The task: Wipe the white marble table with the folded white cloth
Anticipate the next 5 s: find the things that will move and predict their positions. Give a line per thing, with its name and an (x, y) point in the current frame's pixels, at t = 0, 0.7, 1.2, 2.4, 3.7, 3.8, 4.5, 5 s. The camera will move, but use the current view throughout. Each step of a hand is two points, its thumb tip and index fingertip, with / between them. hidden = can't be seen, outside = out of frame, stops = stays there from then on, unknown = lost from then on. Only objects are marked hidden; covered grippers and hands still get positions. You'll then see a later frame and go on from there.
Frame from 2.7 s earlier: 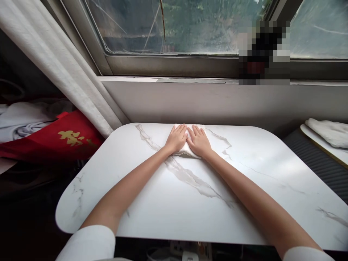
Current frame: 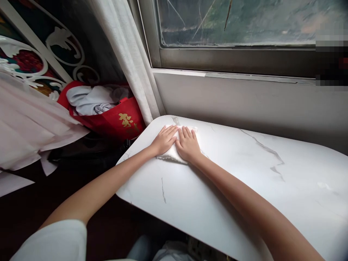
folded white cloth: (177, 144) (171, 128) (141, 169) (177, 135) (206, 130) (207, 130) (218, 188) (226, 202)
left hand: (175, 136)/(179, 128) (168, 121)/(172, 116) (140, 158)/(148, 146) (175, 128)/(179, 121) (205, 124)/(207, 119) unknown
right hand: (177, 138)/(180, 128) (168, 125)/(172, 116) (134, 171)/(143, 151) (178, 131)/(180, 121) (209, 125)/(209, 118) (209, 125)/(210, 118) (218, 181)/(218, 162) (231, 191)/(225, 169)

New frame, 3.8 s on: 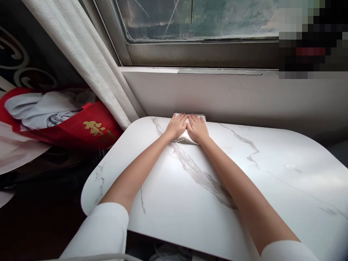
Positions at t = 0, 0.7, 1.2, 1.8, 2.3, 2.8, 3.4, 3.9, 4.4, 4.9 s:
folded white cloth: (188, 128) (198, 188) (206, 202) (218, 134) (222, 149) (253, 235) (244, 154) (247, 140) (286, 208) (309, 229)
right hand: (189, 123)/(189, 116) (198, 182)/(197, 161) (210, 190)/(204, 167) (222, 126)/(218, 120) (226, 143)/(222, 133) (254, 226)/(261, 201) (250, 147)/(242, 135) (252, 137)/(246, 127) (292, 201)/(282, 175) (311, 218)/(303, 187)

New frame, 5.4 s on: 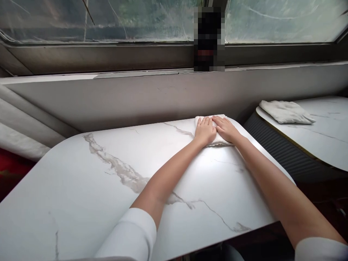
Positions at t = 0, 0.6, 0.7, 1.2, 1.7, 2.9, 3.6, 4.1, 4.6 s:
folded white cloth: (215, 131) (230, 133) (238, 140) (263, 204) (238, 164) (212, 177) (188, 163) (179, 130) (177, 155)
left hand: (214, 126)/(210, 118) (229, 129)/(224, 120) (237, 136)/(231, 126) (269, 200)/(257, 174) (238, 160)/(233, 145) (212, 171)/(209, 154) (187, 154)/(187, 143) (175, 124)/(175, 118) (174, 148)/(174, 137)
right hand: (216, 126)/(211, 118) (231, 128)/(225, 121) (239, 135)/(232, 127) (269, 198)/(261, 176) (241, 158)/(233, 144) (215, 171)/(209, 151) (189, 155)/(185, 142) (179, 125)/(176, 118) (177, 149)/(175, 137)

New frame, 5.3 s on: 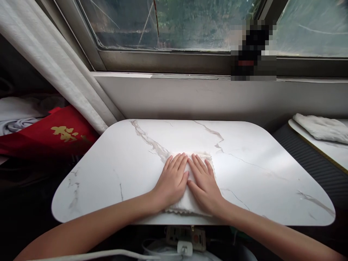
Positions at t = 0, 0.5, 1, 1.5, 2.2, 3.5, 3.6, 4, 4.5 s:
folded white cloth: (189, 183) (180, 132) (178, 129) (166, 179) (149, 150) (97, 193) (87, 202) (98, 167) (129, 130)
left hand: (187, 171)/(189, 157) (178, 125)/(179, 120) (177, 123)/(177, 118) (164, 167)/(168, 154) (146, 142)/(150, 133) (94, 183)/(103, 165) (82, 191)/(93, 171) (93, 158)/(102, 147) (126, 124)/(131, 118)
right hand: (189, 177)/(186, 157) (180, 129)/(180, 121) (179, 125)/(178, 118) (166, 178)/(164, 158) (147, 143)/(150, 132) (86, 195)/(101, 166) (72, 208)/(90, 172) (92, 160)/(101, 146) (125, 124)/(131, 117)

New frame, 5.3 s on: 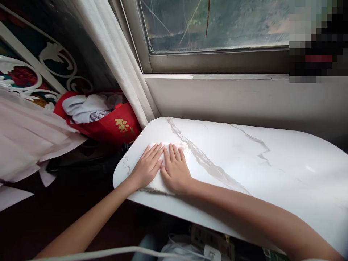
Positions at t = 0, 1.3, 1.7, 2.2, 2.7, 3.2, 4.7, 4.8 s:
folded white cloth: (163, 169) (192, 129) (196, 141) (220, 206) (223, 159) (227, 131) (260, 138) (260, 137)
left hand: (160, 160)/(165, 148) (190, 123)/(192, 118) (193, 135)/(195, 128) (217, 198)/(223, 177) (223, 148)/(225, 139) (227, 123)/(229, 119) (262, 128)/(257, 123) (262, 127)/(258, 123)
right hand: (161, 165)/(164, 148) (194, 123)/(195, 117) (197, 135)/(197, 127) (221, 203)/(218, 178) (227, 150)/(227, 140) (231, 125)/(229, 119) (264, 131)/(260, 124) (264, 129)/(260, 123)

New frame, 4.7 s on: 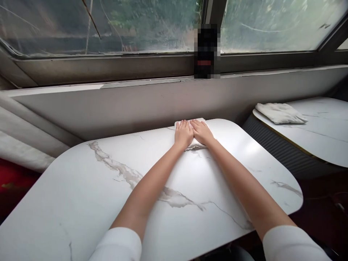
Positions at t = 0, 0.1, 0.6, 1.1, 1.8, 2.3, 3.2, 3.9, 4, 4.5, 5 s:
folded white cloth: (192, 134) (193, 133) (206, 150) (246, 208) (223, 134) (231, 133) (263, 197) (209, 134) (207, 131) (207, 132) (212, 163)
left hand: (190, 126)/(187, 121) (190, 125)/(188, 120) (205, 141)/(199, 134) (246, 200)/(238, 176) (222, 128)/(218, 122) (230, 128)/(224, 121) (266, 192)/(255, 170) (207, 127)/(205, 122) (205, 124)/(203, 119) (205, 127)/(202, 121) (210, 154)/(208, 143)
right hand: (192, 127)/(189, 122) (192, 126)/(190, 121) (205, 142)/(200, 133) (248, 200)/(237, 176) (224, 128)/(218, 122) (232, 128)/(225, 122) (266, 191)/(254, 169) (210, 128)/(205, 122) (208, 125)/(203, 120) (208, 128)/(203, 121) (213, 156)/(208, 144)

